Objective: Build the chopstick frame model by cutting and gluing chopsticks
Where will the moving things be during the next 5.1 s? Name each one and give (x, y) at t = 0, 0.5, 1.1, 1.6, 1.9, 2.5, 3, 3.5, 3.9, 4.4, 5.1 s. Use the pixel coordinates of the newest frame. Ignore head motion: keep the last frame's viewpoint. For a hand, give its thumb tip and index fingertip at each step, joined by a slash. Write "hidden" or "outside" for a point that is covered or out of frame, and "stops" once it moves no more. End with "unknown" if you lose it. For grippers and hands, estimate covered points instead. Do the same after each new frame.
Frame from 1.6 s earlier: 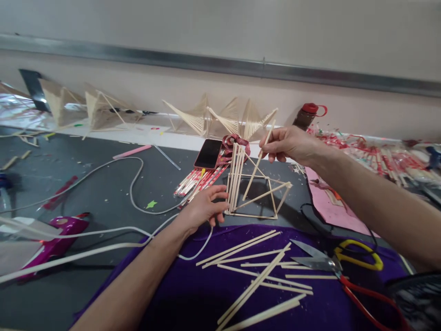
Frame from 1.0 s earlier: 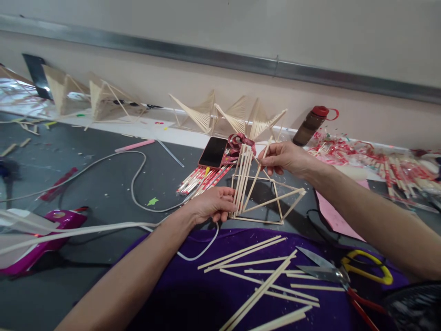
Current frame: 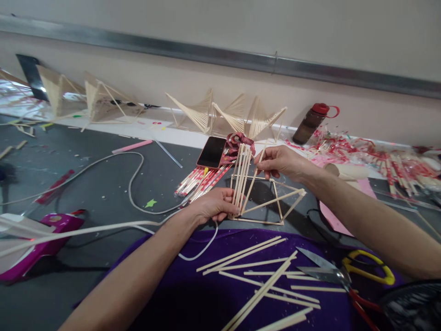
right hand: (256, 167)/(257, 166) (256, 167)/(257, 165) (257, 167)/(257, 166) (254, 163)/(258, 166) (255, 160)/(258, 163) (255, 154)/(256, 155) (254, 152)/(255, 155) stops

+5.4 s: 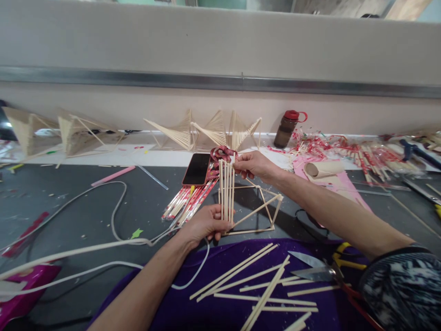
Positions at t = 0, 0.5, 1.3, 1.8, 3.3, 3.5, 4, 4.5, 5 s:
wooden chopstick: (233, 189) (233, 189) (233, 190) (232, 190) (239, 174) (246, 157) (229, 278) (230, 295) (228, 298)
left hand: (234, 226)/(234, 215) (234, 226)/(234, 215) (234, 226)/(234, 215) (234, 226)/(233, 216) (230, 219)/(229, 213) (223, 213)/(219, 206) (232, 260)/(239, 245) (234, 276)/(244, 277) (241, 287)/(243, 291)
right hand: (233, 166)/(238, 171) (233, 166)/(238, 171) (232, 166)/(237, 169) (230, 166)/(237, 170) (242, 152)/(247, 157) (260, 130)/(263, 139) (237, 247)/(239, 245) (238, 281)/(235, 283) (251, 298)/(239, 290)

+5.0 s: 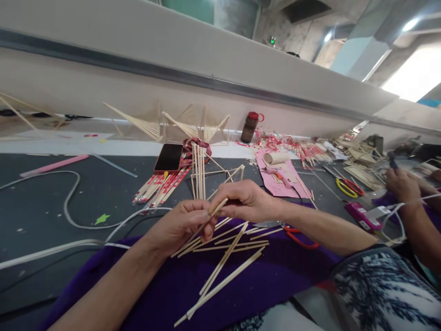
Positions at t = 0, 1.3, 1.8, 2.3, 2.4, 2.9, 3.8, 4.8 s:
wooden chopstick: (204, 223) (202, 219) (203, 218) (199, 212) (194, 207) (189, 205) (204, 201) (211, 209)
scissors with red and yellow handles: (283, 226) (288, 227) (305, 218) (311, 212) (292, 212) (272, 213) (236, 216) (238, 218)
left hand: (213, 217)/(214, 224) (213, 206)/(211, 215) (213, 205)/(212, 214) (209, 201)/(205, 211) (203, 196)/(200, 205) (199, 194)/(199, 198) (205, 200)/(206, 202) (215, 205)/(215, 209)
right hand: (219, 216)/(212, 215) (304, 218)/(299, 219) (313, 219)/(308, 212) (327, 223)/(321, 208) (315, 221)/(307, 202) unknown

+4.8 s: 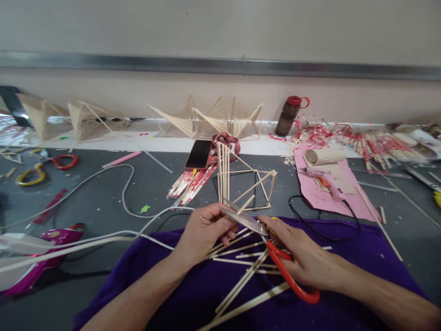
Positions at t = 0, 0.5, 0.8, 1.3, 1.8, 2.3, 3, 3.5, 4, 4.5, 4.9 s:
wooden chopstick: (232, 221) (231, 220) (232, 218) (233, 223) (239, 229) (238, 230) (238, 232) (239, 234) (237, 230) stops
left hand: (237, 217)/(237, 220) (240, 221)/(236, 221) (240, 219)/(235, 222) (242, 224)/(238, 225) (248, 231)/(242, 233) (250, 233)/(242, 232) (247, 233)/(243, 236) (248, 241)/(245, 241) (248, 232)/(242, 232) (247, 232)/(245, 234) (248, 232)/(245, 234)
right hand: (274, 259)/(256, 221) (273, 258)/(258, 220) (268, 270)/(261, 216) (268, 270)/(260, 213) (269, 264)/(257, 221) (275, 257)/(257, 222) (269, 277)/(257, 220) (280, 256)/(258, 227) (269, 264)/(258, 222) (267, 272)/(257, 224) (277, 253)/(258, 223)

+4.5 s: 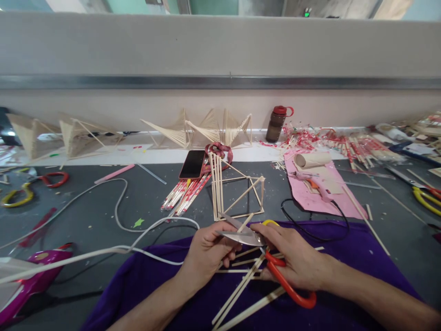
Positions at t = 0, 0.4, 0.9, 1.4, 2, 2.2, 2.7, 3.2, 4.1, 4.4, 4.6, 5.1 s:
wooden chopstick: (232, 239) (234, 237) (231, 236) (233, 237) (232, 237) (232, 238) (232, 239) (232, 238) (229, 249) (227, 245) (229, 250) (230, 249)
scissors with red and yellow handles: (261, 241) (262, 241) (260, 237) (262, 241) (260, 238) (260, 238) (261, 241) (263, 240) (331, 249) (333, 251) (317, 256) (323, 257)
left hand: (240, 238)/(239, 241) (241, 239)/(239, 240) (240, 234)/(240, 237) (240, 238)/(240, 242) (244, 237)/(238, 237) (242, 236)/(238, 239) (240, 236)/(239, 241) (241, 238)/(239, 239) (242, 233)/(242, 236) (247, 240)/(245, 245) (250, 247)/(249, 252) (250, 247)/(251, 252)
right hand: (262, 277)/(251, 229) (272, 258)/(252, 229) (263, 270)/(251, 228) (266, 265)/(251, 233) (269, 256)/(252, 230) (263, 273)/(251, 229) (263, 267)/(251, 232) (272, 256)/(253, 230) (347, 253)/(319, 236) (350, 251)/(322, 233) (317, 236)/(315, 232) (281, 239)/(273, 235)

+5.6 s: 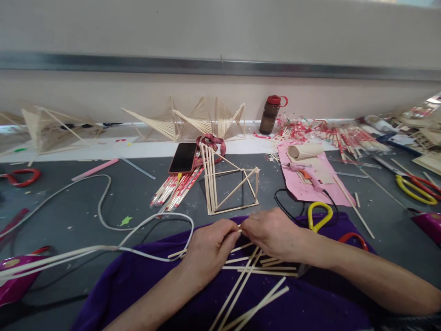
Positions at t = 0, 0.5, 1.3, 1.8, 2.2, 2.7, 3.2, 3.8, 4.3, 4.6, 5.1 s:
wooden chopstick: (212, 239) (217, 242) (217, 233) (236, 240) (272, 193) (276, 184) (280, 187) (277, 188) (279, 193) (281, 182) (281, 182)
bunch of loose wooden chopsticks: (247, 272) (247, 272) (247, 272) (247, 272) (243, 268) (243, 265) (253, 263) (241, 259) stops
left hand: (238, 234)/(240, 239) (240, 242)/(241, 250) (219, 217)/(220, 216) (236, 237)/(240, 224) (260, 328)/(266, 310) (252, 314)/(266, 297) (242, 273)/(255, 268) (199, 186)/(201, 187) (212, 197)/(213, 187) (212, 199)/(214, 188) (207, 193)/(204, 181)
right hand: (249, 233)/(252, 238) (250, 242)/(250, 247) (280, 161)/(274, 164) (242, 233)/(227, 209) (271, 206)/(260, 202) (275, 194)/(264, 191) (279, 196)/(268, 194) (277, 194)/(266, 195) (277, 186)/(263, 192) (279, 178)/(266, 181) (278, 180)/(276, 191)

